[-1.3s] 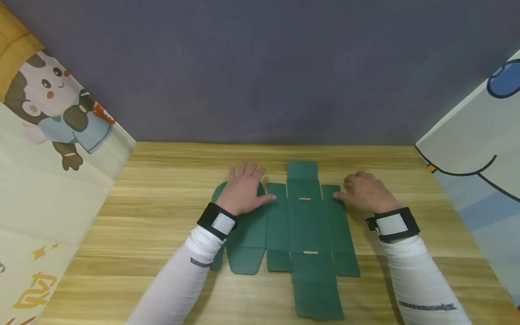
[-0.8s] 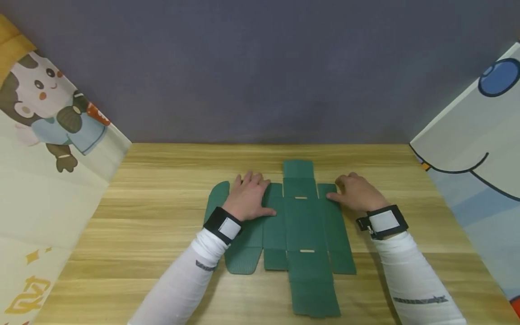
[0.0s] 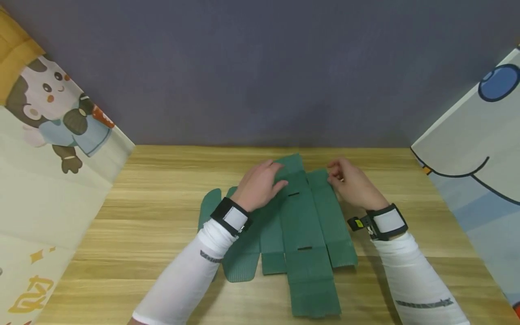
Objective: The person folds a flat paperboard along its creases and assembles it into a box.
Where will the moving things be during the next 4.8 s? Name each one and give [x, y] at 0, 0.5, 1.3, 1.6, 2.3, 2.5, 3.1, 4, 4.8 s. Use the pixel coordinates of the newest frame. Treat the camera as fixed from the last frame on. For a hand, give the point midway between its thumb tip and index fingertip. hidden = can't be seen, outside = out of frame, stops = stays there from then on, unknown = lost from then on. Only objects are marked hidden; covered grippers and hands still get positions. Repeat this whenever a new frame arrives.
green paperboard box: [287, 226] [285, 219] [280, 212] [278, 210] [272, 201] [271, 200] [275, 200] stops
left hand: [288, 176] [267, 159] [268, 162] [265, 158] [252, 153] [248, 152] [266, 139] [291, 162] [281, 153]
right hand: [332, 172] [330, 164] [329, 158] [327, 160] [323, 179] [321, 177] [321, 175] [316, 177] [316, 176]

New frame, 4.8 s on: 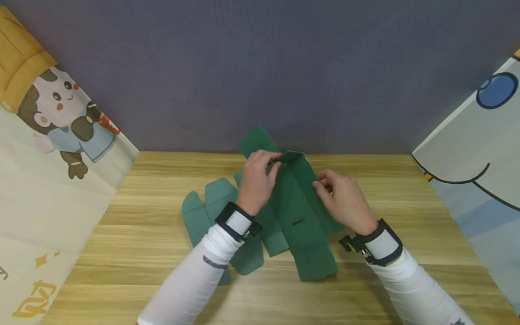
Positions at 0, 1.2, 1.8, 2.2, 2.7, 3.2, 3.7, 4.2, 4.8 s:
green paperboard box: [280, 205] [283, 202] [286, 206] [284, 210] [279, 217] stops
left hand: [283, 159] [254, 182] [261, 193] [262, 198] [263, 199] [263, 201] [238, 187] [240, 177] [249, 187]
right hand: [317, 182] [323, 170] [311, 173] [300, 182] [292, 191] stops

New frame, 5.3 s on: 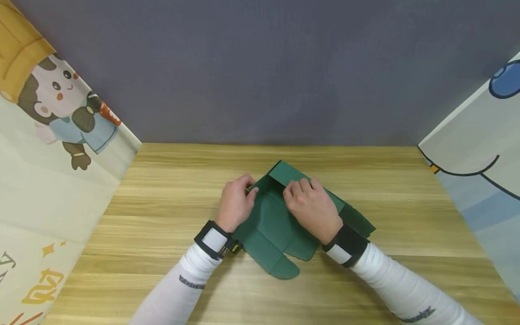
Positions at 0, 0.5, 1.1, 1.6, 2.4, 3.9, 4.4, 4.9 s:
green paperboard box: [282, 210] [283, 213] [284, 212] [284, 212] [287, 212] [295, 188] [300, 182] [299, 183]
left hand: [260, 187] [271, 194] [271, 184] [274, 177] [272, 177] [264, 160] [265, 164] [270, 169]
right hand: [295, 187] [294, 189] [294, 189] [294, 189] [297, 183] [315, 162] [325, 151] [311, 159]

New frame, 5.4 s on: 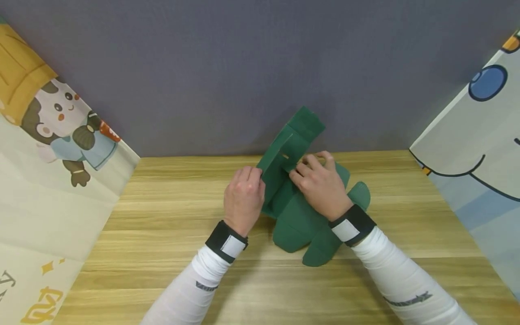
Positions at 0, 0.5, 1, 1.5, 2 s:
right hand: [297, 172] [301, 164] [297, 135] [283, 146] [278, 150]

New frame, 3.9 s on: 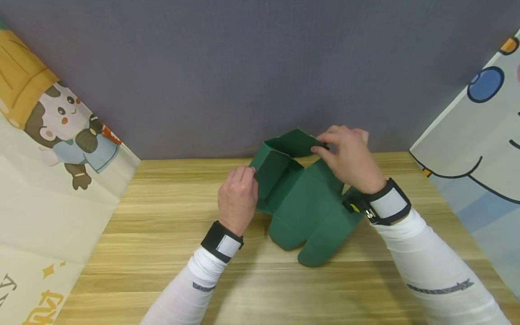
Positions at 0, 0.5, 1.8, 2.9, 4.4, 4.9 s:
green paperboard box: [290, 187] [290, 188] [285, 201] [285, 200] [279, 198] [281, 179]
left hand: [254, 174] [253, 173] [255, 181] [258, 186] [266, 167] [247, 168]
right hand: [315, 148] [307, 163] [289, 172] [293, 168] [283, 166] [295, 177]

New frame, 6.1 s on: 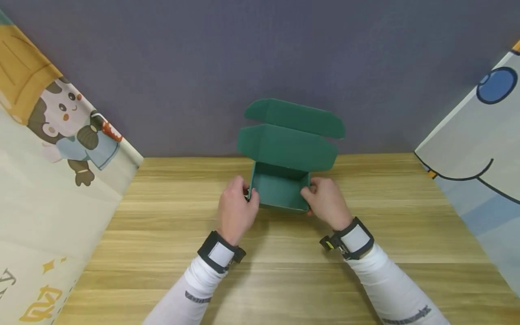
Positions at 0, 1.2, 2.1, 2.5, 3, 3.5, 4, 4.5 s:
green paperboard box: [284, 172] [279, 192] [276, 195] [276, 195] [276, 195] [276, 195] [277, 193] [277, 190]
left hand: [252, 192] [234, 172] [239, 173] [240, 173] [240, 174] stops
right hand: [308, 193] [308, 209] [303, 208] [302, 208] [317, 186] [319, 169] stops

